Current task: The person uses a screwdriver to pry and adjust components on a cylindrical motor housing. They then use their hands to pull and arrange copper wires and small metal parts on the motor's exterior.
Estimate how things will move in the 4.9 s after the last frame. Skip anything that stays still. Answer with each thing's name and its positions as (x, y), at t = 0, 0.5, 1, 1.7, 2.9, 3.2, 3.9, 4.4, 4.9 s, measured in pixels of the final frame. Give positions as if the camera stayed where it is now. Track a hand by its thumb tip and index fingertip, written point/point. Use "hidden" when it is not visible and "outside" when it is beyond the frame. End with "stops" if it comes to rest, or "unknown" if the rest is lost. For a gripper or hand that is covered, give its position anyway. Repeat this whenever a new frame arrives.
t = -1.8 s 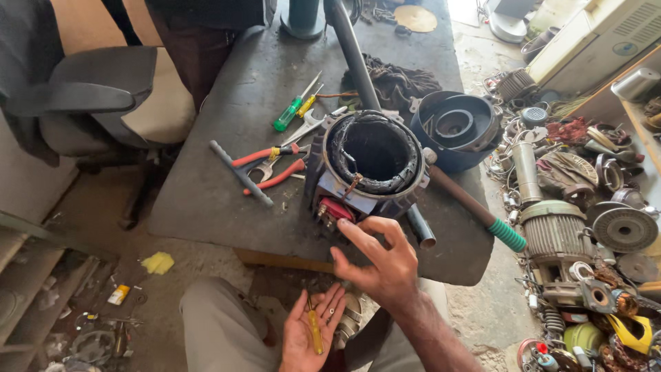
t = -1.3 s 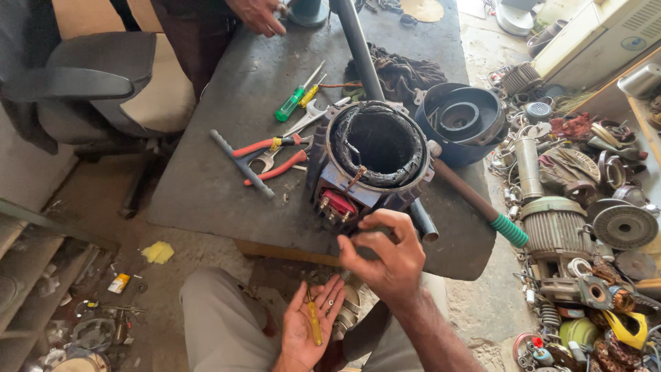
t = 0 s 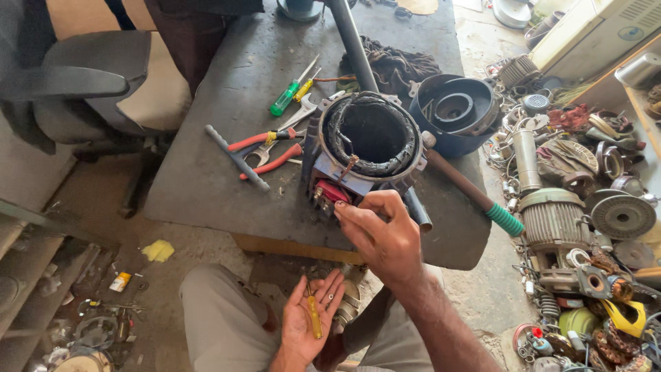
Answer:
right hand: (343, 219)/(343, 205) (340, 223)/(350, 211) (323, 267)/(336, 266) (328, 305)/(332, 295) (331, 292)/(339, 289) (333, 299)/(337, 296) (335, 307)/(338, 301) (334, 306)/(336, 295) (334, 305)/(335, 292)

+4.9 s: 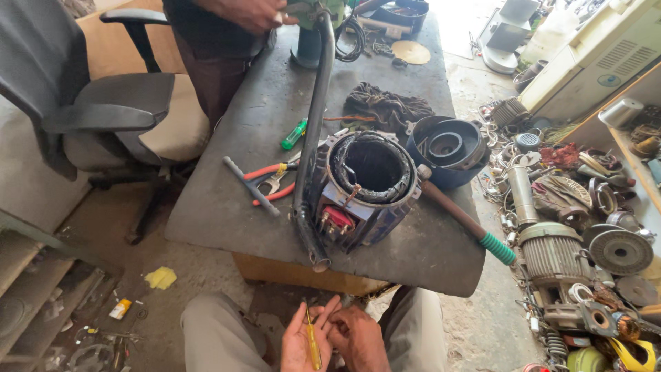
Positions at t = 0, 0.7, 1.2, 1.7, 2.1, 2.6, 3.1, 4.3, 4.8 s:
right hand: (331, 331)/(333, 318) (348, 244)/(352, 233) (341, 245)/(341, 235) (337, 249)/(336, 236) (339, 239)/(340, 222) (338, 241)/(345, 228) (337, 241)/(340, 230) (338, 241)/(342, 232) (334, 240)/(348, 236)

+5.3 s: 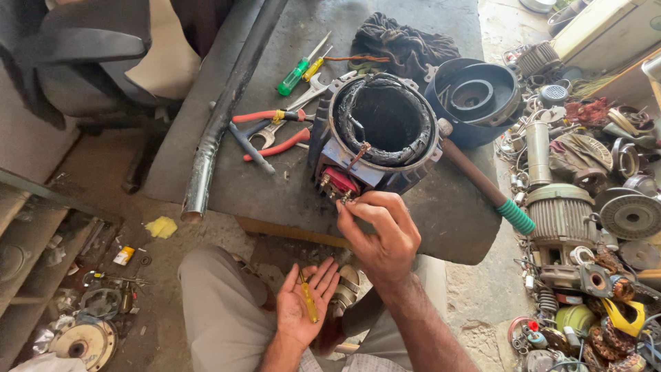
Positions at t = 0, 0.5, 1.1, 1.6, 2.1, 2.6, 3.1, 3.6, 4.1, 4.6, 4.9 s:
right hand: (340, 206)/(353, 204) (334, 202)/(351, 202) (335, 199)/(348, 199) (339, 205)/(342, 195) (335, 201)/(347, 196) (338, 202)/(343, 195) (336, 201)/(344, 193) (339, 205)/(346, 194) (336, 204)/(345, 197) stops

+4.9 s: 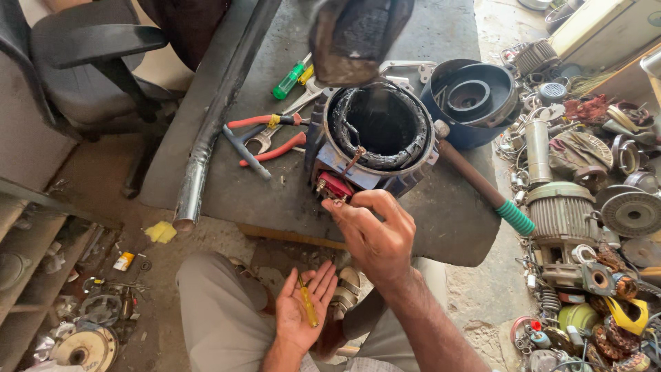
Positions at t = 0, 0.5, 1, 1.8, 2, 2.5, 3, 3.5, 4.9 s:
small yellow screwdriver: (307, 302) (307, 301) (310, 297) (305, 221) (310, 217) (330, 220) (322, 228) (329, 229) (308, 208)
small metal nut: (333, 202) (338, 202) (336, 204) (344, 196) (343, 195) (344, 196) (340, 198) (346, 196) hidden
left hand: (293, 270)/(310, 276) (293, 270)/(310, 275) (299, 262)/(320, 271) (340, 202)/(331, 206) (339, 200)/(332, 205) (342, 205)/(334, 200) (339, 209)/(331, 200) (344, 212)/(345, 203) (342, 195)/(329, 208)
right hand: (327, 209)/(339, 207) (335, 209)/(343, 206) (332, 210)/(346, 208) (348, 216)/(359, 209) (356, 232)/(367, 228) (333, 283)/(337, 278) (324, 288)/(328, 280) (325, 287)/(329, 281) (371, 276)/(376, 266)

